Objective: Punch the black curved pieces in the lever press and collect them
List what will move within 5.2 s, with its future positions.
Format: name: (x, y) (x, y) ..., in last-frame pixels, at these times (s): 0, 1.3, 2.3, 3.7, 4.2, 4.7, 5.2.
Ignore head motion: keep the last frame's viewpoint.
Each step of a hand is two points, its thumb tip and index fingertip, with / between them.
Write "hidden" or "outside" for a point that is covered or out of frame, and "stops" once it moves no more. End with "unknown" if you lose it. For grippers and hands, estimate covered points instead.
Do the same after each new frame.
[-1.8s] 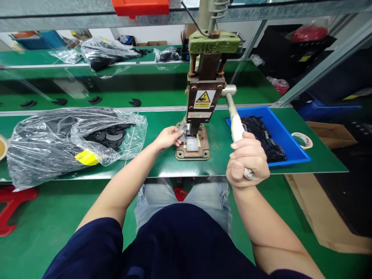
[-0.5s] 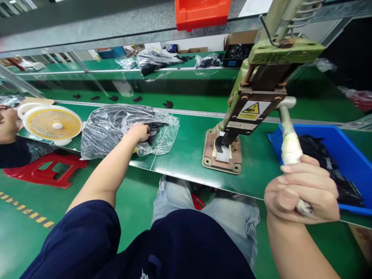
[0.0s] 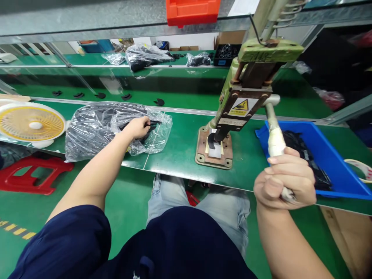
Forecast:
tape-wrapped press lever: (276, 141) (279, 144) (278, 143) (303, 131) outside outside outside
black curved piece: (211, 140) (211, 140) (211, 140) (215, 142) (214, 143) (214, 159) (217, 166)
black curved piece: (152, 123) (210, 135) (208, 139) (208, 139) (207, 143) (204, 156) (208, 162)
left hand: (149, 129)/(150, 126) (213, 135)/(207, 138) (213, 142)/(208, 142) (212, 142)/(208, 143) (214, 141)/(209, 143) (213, 157)/(204, 159) (219, 164)/(208, 166)
right hand: (271, 179)/(271, 182) (270, 179)/(271, 182) (274, 180)/(270, 182) (343, 161)/(345, 150) (342, 139)/outside (207, 162)/(210, 157) (211, 166)/(213, 165)

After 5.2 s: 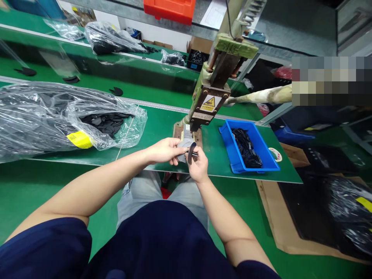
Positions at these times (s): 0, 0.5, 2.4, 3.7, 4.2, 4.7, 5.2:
tape-wrapped press lever: (282, 95) (282, 95) (282, 95) (282, 95) (282, 95) (282, 95) (265, 107)
black curved piece: (191, 153) (192, 154) (158, 91) stops
black curved piece: (184, 148) (187, 150) (158, 91) stops
thin black strip: hidden hidden hidden (256, 151) (192, 162) (186, 137) (190, 135)
left hand: (193, 151)/(184, 153) (192, 151)/(183, 154) (167, 111)/(166, 120) (167, 136)/(165, 135) (194, 169)/(196, 159) (180, 138)/(182, 138) (185, 136)/(188, 137)
right hand: (186, 154)/(187, 153) (188, 156)/(187, 153) (243, 150)/(241, 145) (258, 148)/(252, 144) (199, 160)/(197, 158) (265, 125)/(261, 116) (278, 125)/(269, 129)

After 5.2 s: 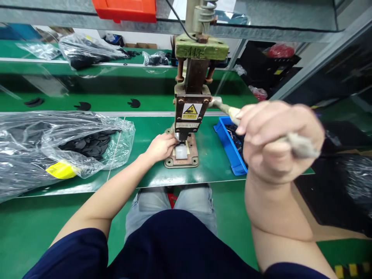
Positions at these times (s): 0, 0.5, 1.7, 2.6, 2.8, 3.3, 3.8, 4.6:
tape-wrapped press lever: (244, 120) (221, 136) stops
black curved piece: hidden hidden hidden (152, 144) (171, 140) (175, 141) (176, 140) (178, 143)
left hand: (175, 144)/(179, 144) (158, 143)/(160, 140) (131, 143)/(131, 136) (155, 135)/(152, 141) (177, 139)/(170, 141) (181, 142)/(177, 141) (182, 143)/(179, 142) (153, 135)/(155, 135)
right hand: (265, 147)/(257, 144) (215, 169)/(221, 174) (215, 169)/(222, 173) (216, 169)/(220, 175) (217, 171)/(220, 175) (217, 172)/(220, 175) (219, 172)/(222, 173) (216, 170)/(222, 175)

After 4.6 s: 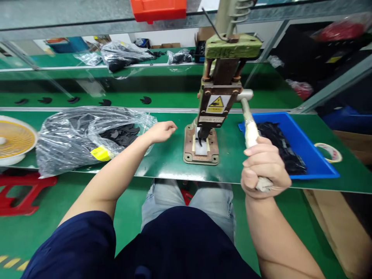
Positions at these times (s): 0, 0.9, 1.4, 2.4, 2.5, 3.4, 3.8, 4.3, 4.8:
tape-wrapped press lever: (252, 134) (247, 133) (246, 134) (248, 133) (248, 132) (319, 79) stops
black curved piece: (200, 138) (200, 138) (200, 138) (200, 138) (200, 138) (192, 143) (192, 154) (189, 154) (193, 155)
black curved piece: hidden (169, 134) (190, 137) (192, 135) (192, 135) (182, 142) (181, 154) (180, 153) (183, 156)
left hand: (174, 131)/(176, 131) (173, 133)/(167, 134) (195, 138)/(190, 138) (197, 138)/(190, 138) (198, 138)/(190, 138) (191, 140)/(182, 143) (194, 150)/(182, 152) (192, 149)/(181, 149) (189, 149)/(182, 151)

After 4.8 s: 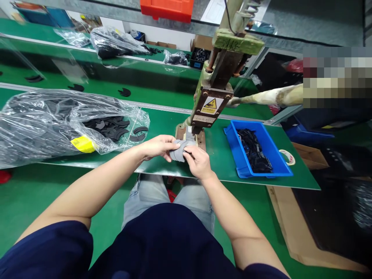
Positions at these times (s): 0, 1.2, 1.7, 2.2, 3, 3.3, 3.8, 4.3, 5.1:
black curved piece: (187, 150) (151, 97) stops
black curved piece: (178, 150) (151, 97) stops
thin black strip: hidden hidden hidden hidden (248, 149) (249, 163) (237, 168) (232, 169) (233, 172)
left hand: (184, 145)/(176, 146) (163, 120)/(162, 120) (162, 132)/(161, 140) (151, 140)/(152, 143) (159, 122)/(163, 118) (152, 114)/(157, 111) (156, 128)/(159, 119) (157, 130)/(159, 123) (171, 136)/(175, 133)
right hand: (185, 153)/(182, 150) (241, 157)/(245, 155) (244, 157)/(248, 156) (245, 155)/(249, 154) (245, 149)/(249, 146) (246, 163)/(249, 160) (232, 169)/(235, 164) (227, 169)/(230, 165) (228, 174)/(230, 169)

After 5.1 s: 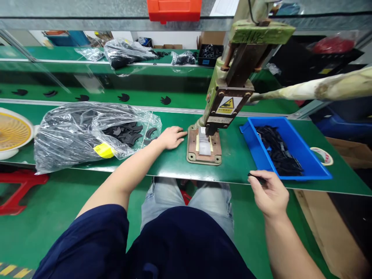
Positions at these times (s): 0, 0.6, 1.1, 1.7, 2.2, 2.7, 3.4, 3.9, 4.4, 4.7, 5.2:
tape-wrapped press lever: (314, 89) (314, 89) (314, 89) (314, 89) (314, 89) (314, 89) (364, 88) (264, 140) (262, 136) stops
thin black strip: (255, 177) (235, 173) (214, 177) (210, 177) (201, 197) (199, 198) (206, 140) (203, 143) hidden hidden hidden
black curved piece: hidden hidden (151, 133) (151, 133) (151, 133) (151, 133) (151, 133) (151, 133) (152, 129) (156, 130) (201, 139)
left hand: (183, 139)/(187, 135) (173, 132)/(175, 130) (196, 156)/(191, 161) (205, 175)/(205, 177) (196, 200)/(192, 196) (199, 204)/(197, 193) (201, 141)/(204, 142) (202, 143)/(204, 143) (153, 133)/(151, 128) (159, 128)/(155, 129) (205, 138)/(197, 138)
right hand: (249, 179)/(251, 173) (233, 178)/(233, 168) (210, 180)/(210, 175) (207, 181)/(209, 176) (201, 197)/(198, 192) (203, 203)/(197, 196) unknown

